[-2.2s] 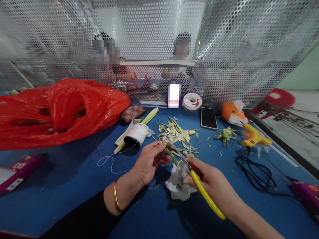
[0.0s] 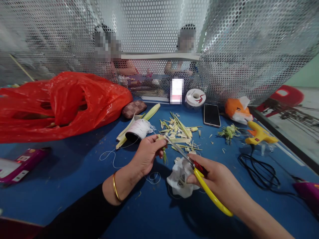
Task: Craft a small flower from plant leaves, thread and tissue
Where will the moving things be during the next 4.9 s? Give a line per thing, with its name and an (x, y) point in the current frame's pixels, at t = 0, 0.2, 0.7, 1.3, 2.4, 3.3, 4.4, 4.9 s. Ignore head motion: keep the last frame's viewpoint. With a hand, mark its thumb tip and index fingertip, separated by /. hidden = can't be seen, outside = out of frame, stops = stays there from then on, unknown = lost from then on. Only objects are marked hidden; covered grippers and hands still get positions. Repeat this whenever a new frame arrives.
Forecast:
red and yellow scissors: (196, 170) (196, 170) (196, 169) (197, 170) (210, 151) (232, 164) stops
small leaf flower: (162, 145) (163, 145) (163, 145) (164, 145) (169, 141) (172, 145) (180, 155) (182, 158)
crumpled white tissue: (181, 179) (181, 179) (181, 179) (181, 179) (181, 179) (182, 158) (188, 155) (188, 155)
left hand: (169, 141)/(167, 144) (169, 141)/(167, 143) (169, 140)/(166, 142) (169, 140)/(166, 142) (164, 135)/(168, 137) (171, 142)/(170, 138) (183, 155)/(179, 155) (183, 156)/(177, 157)
right hand: (188, 174)/(185, 164) (187, 175)/(185, 166) (186, 174)/(185, 167) (185, 173)/(187, 170) (214, 155)/(213, 147) (184, 145)/(181, 147) (184, 149)/(186, 153) (183, 151)/(184, 156)

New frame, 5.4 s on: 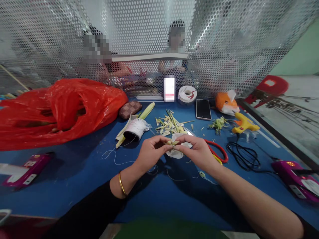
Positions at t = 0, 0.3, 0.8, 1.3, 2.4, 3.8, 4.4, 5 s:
small leaf flower: (172, 143) (172, 140) (173, 146) (172, 146) (173, 150) (173, 144) stops
left hand: (174, 146)/(171, 145) (166, 134)/(167, 139) (173, 144)/(172, 147) (173, 143)/(170, 147) (175, 146)/(170, 150) (169, 137)/(173, 145) (174, 143)/(171, 149) (180, 155)/(178, 152)
right hand: (175, 145)/(176, 147) (179, 145)/(177, 146) (177, 143)/(177, 143) (176, 142)/(175, 145) (176, 146)/(177, 151) (177, 139)/(178, 145) (177, 139)/(175, 141) (176, 143)/(176, 143)

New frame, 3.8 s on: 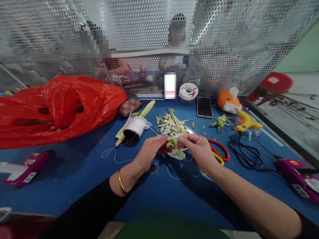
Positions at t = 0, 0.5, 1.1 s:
left hand: (170, 135)/(173, 144) (174, 142)/(171, 147) (181, 154)/(178, 150)

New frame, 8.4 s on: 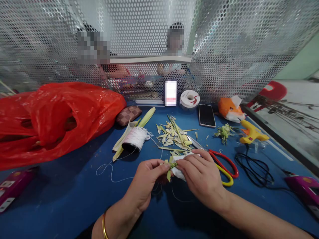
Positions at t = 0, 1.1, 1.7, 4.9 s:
small leaf flower: (170, 166) hidden (225, 127) hidden
left hand: (174, 163)/(171, 173) (174, 161)/(170, 157) (183, 173)/(180, 173) (188, 182)/(185, 182)
right hand: (180, 164)/(177, 164) (206, 141)/(202, 146) (228, 127)/(234, 130) (229, 134)/(223, 136)

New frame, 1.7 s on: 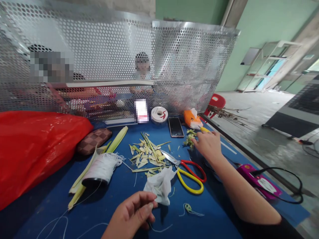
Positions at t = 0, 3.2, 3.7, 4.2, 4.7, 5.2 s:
red and yellow scissors: (182, 169) (182, 169) (177, 172) (185, 179) (188, 176) (186, 174)
crumpled white tissue: (160, 184) (160, 184) (160, 184) (164, 186) (163, 184) (167, 184)
left hand: (154, 201)/(155, 200) (158, 211)/(160, 209) (140, 190)/(142, 195) (162, 208)/(160, 188) (192, 212)/(188, 209) (162, 188)/(156, 178)
right hand: (192, 137)/(198, 139) (195, 143)/(191, 145) (192, 174)/(185, 164) (194, 175)/(185, 162) (195, 170)/(186, 159) (194, 170)/(185, 160)

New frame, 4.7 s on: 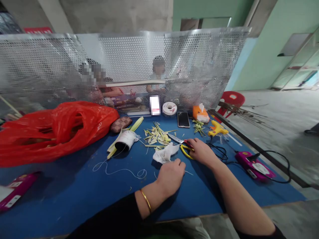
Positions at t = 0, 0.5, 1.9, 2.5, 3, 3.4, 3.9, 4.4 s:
red and yellow scissors: (183, 145) (182, 145) (182, 147) (177, 138) (172, 145) stops
crumpled white tissue: (165, 153) (168, 154) (166, 138) (168, 141) (158, 145) stops
long green leaf: (135, 125) (135, 125) (135, 125) (135, 125) (135, 125) (131, 130) (133, 129) (130, 131)
left hand: (185, 173)/(182, 172) (164, 154)/(161, 148) (158, 137)/(159, 137) (167, 151)/(165, 140) (129, 142)/(124, 135) (120, 136)/(123, 135) (131, 133)/(129, 131) unknown
right hand: (193, 150)/(188, 142) (193, 150)/(187, 143) (191, 151)/(186, 142) (184, 146)/(182, 137) (180, 147)/(180, 144) (179, 151)/(179, 149) stops

